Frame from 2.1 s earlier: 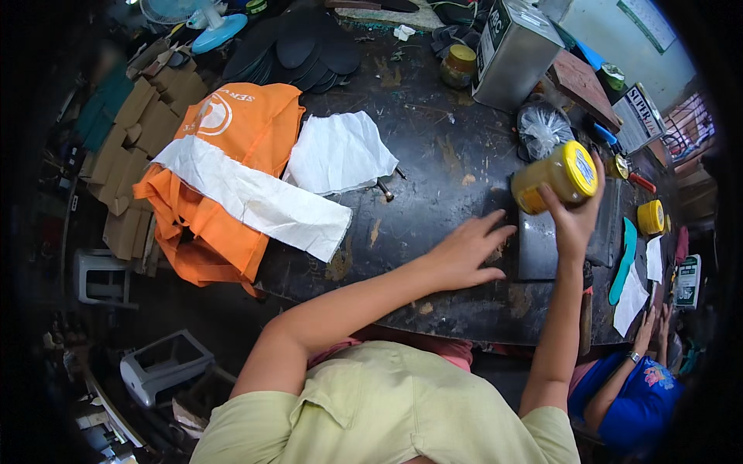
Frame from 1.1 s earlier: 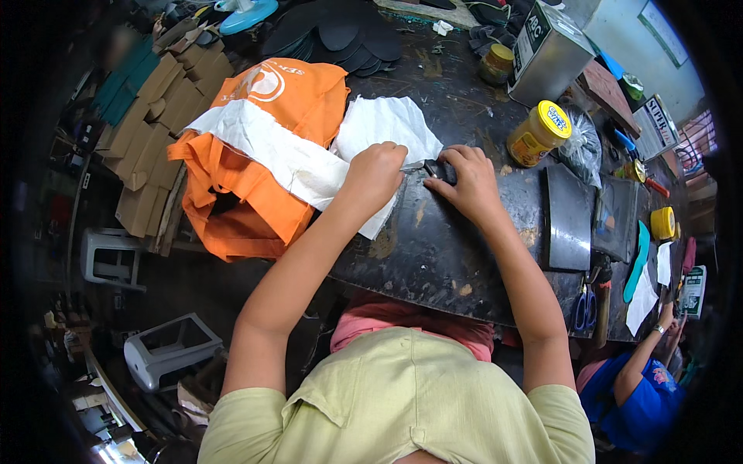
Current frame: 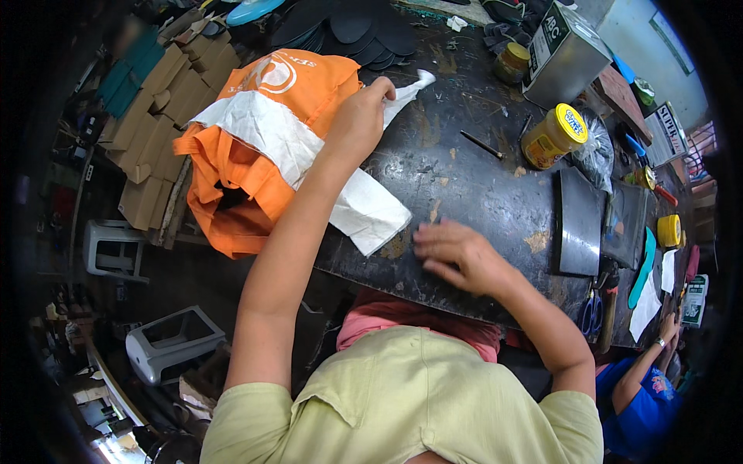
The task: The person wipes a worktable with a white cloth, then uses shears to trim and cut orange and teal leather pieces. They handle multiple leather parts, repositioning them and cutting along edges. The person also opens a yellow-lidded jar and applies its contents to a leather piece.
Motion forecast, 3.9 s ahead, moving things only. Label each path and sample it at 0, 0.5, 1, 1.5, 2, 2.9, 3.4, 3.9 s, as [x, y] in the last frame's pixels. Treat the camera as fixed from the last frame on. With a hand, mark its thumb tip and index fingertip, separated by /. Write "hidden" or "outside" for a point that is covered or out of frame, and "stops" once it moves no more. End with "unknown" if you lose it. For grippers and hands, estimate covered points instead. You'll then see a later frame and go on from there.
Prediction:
wide white cloth piece: [403, 96] [409, 118] stops
long white cloth strip: [293, 153] [298, 153] [315, 128] [308, 111] [319, 114] [322, 121] [271, 126] [289, 134]
left hand: [381, 104]/[388, 97] [356, 195]/[355, 173] [372, 146]/[357, 110] [347, 107]/[333, 81] [355, 117]/[343, 92] [260, 101]/[239, 75] [194, 99]/[176, 82] [182, 75]/[164, 50]
right hand: [430, 266]/[420, 252] [378, 201]/[387, 180] [452, 151]/[466, 135] [376, 235]/[378, 187] [364, 352]/[338, 319] [419, 144]/[429, 107] [351, 162]/[373, 117] [417, 341]/[407, 321]

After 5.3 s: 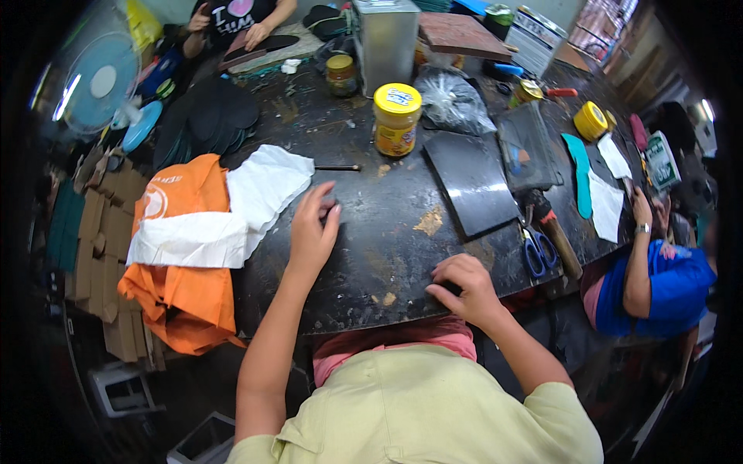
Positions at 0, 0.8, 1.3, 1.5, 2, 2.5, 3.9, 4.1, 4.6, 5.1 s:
dark metal punch with brass tip: [337, 168] [337, 168] [337, 168] [337, 168] [337, 168] [335, 203] [262, 198] stops
thin steel tool: hidden hidden [352, 180] [352, 182] [366, 205] [309, 220] [264, 201] stops
left hand: [337, 210]/[334, 188] [360, 129]/[354, 115] [340, 172]/[331, 166] [346, 177]/[341, 168] [365, 213]/[361, 211] [312, 219]/[323, 209] [319, 218]/[320, 196] [315, 218]/[316, 197] [319, 216]/[318, 196] [323, 215]/[322, 196]
right hand: [430, 297]/[434, 280] [428, 290]/[432, 263] [428, 287]/[433, 261] [428, 285]/[433, 261] [406, 221]/[401, 207] [352, 212]/[358, 213] [411, 325]/[411, 309] [418, 269]/[429, 265] [382, 259]/[398, 203] [403, 280]/[416, 222]

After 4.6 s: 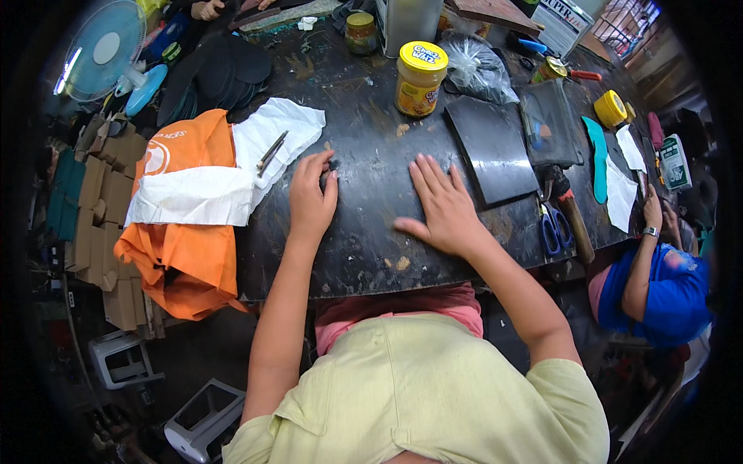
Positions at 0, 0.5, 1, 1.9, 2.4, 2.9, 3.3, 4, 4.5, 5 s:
left hand: [331, 174]/[331, 153] [335, 173]/[335, 152] [332, 175]/[332, 154] [312, 158]/[309, 141] [310, 163]/[307, 146] [318, 169]/[312, 149] [318, 168]/[314, 147] [324, 172]/[319, 151] [328, 168]/[321, 148] [332, 167]/[325, 146]
right hand: [396, 222]/[415, 164] [416, 245]/[433, 185] [429, 330]/[420, 282] [350, 291]/[339, 220] [445, 288]/[449, 241] [416, 289]/[405, 240] [464, 306]/[484, 248] [468, 211]/[484, 216] [487, 235]/[495, 208] [486, 235]/[498, 210]

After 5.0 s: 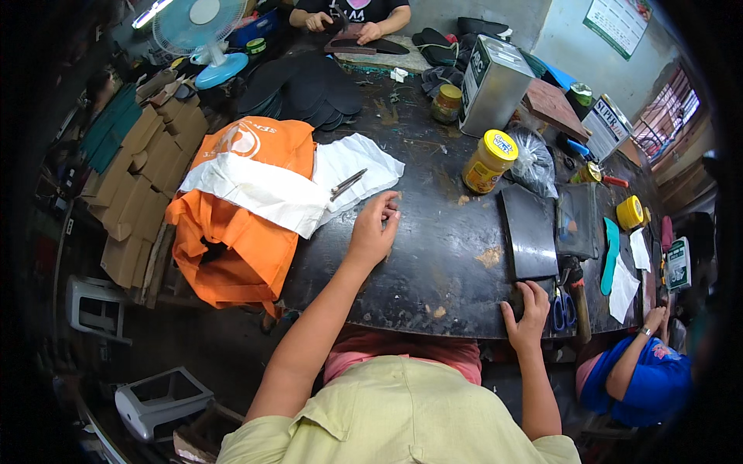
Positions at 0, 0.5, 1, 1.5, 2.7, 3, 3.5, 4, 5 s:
chain of orange and teal leather pieces: hidden hidden hidden hidden [520, 402] [520, 402] [513, 404] [513, 406] [550, 430]
left hand: [396, 213]/[396, 193] [387, 204]/[388, 191] [382, 203]/[385, 191] [385, 213]/[386, 201] [383, 206]/[384, 198] [379, 203]/[382, 193] [381, 206]/[384, 195] [382, 201]/[384, 191] [483, 173]/[468, 138]
right hand: [506, 305]/[521, 285] [504, 302]/[520, 284] [501, 301]/[518, 282] [501, 303]/[519, 283] [530, 304]/[535, 289] [543, 387]/[558, 381] [503, 395]/[536, 384] [529, 402]/[551, 405] [589, 447]/[589, 446]

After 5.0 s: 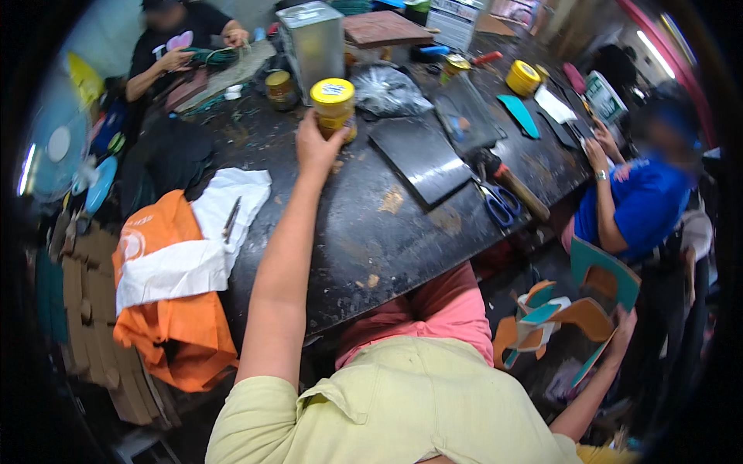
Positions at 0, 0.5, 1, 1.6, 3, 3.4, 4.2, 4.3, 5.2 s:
yellow-lidded Cheez Whiz jar: [333, 110] [325, 94] stops
blue-handled shears: [491, 196] [491, 196] [491, 196] [491, 196] [493, 207] [472, 195] [500, 202] [499, 207] [442, 169]
chain of orange and teal leather pieces: [569, 313] [626, 268] [465, 217] [392, 207] [311, 231] [326, 247] [319, 255] stops
half-round perforated orange leather piece: hidden hidden hidden [435, 138] [428, 164] [426, 186] [425, 217] stops
half-round perforated orange leather piece: hidden hidden hidden [412, 106] [412, 106] [412, 106] [416, 153] [416, 155] [383, 167]
U-shaped orange leather piece: hidden hidden hidden hidden [339, 112] [339, 112] [339, 112] [339, 112] [377, 87]
left hand: [346, 130]/[316, 109] [374, 141]/[341, 110] [493, 258]/[497, 265] [329, 141]/[361, 147] [430, 139]/[422, 132] [419, 153]/[413, 151] [412, 129]/[398, 111] [419, 135]/[402, 115] [383, 132]/[383, 124]

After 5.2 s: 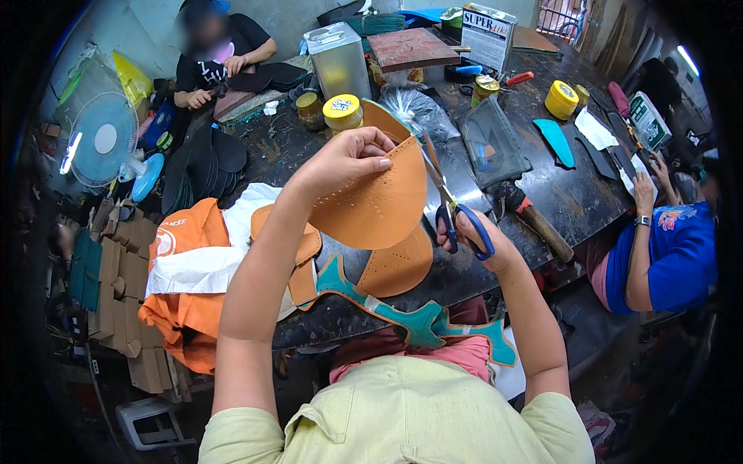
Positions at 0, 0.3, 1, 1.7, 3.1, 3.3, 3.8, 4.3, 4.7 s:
blue-handled shears: [450, 204] [460, 207] [471, 215] [500, 226] [432, 253] [428, 237] [442, 232] [428, 266] [436, 265]
chain of orange and teal leather pieces: [325, 278] [326, 279] [332, 278] [329, 277] [302, 285] stops
half-round perforated orange leather piece: [378, 203] [400, 205] [416, 211] [403, 244] stops
U-shaped orange leather piece: [383, 118] [395, 122] [412, 130] [403, 155] stops
left hand: [390, 164]/[394, 154] [398, 173]/[408, 156] [414, 180]/[426, 164] [367, 180]/[362, 163] [329, 154]/[327, 148] [337, 156]/[335, 151] [345, 148]/[343, 142] [375, 89]/[379, 84] [394, 65]/[398, 58]
right hand: [452, 215]/[441, 231] [452, 215]/[452, 226] [459, 229]/[472, 239] [488, 241]/[492, 249] [427, 271]/[440, 274] [421, 251]/[428, 262] [437, 247]/[443, 254] [422, 289]/[440, 271] [424, 285]/[439, 273]

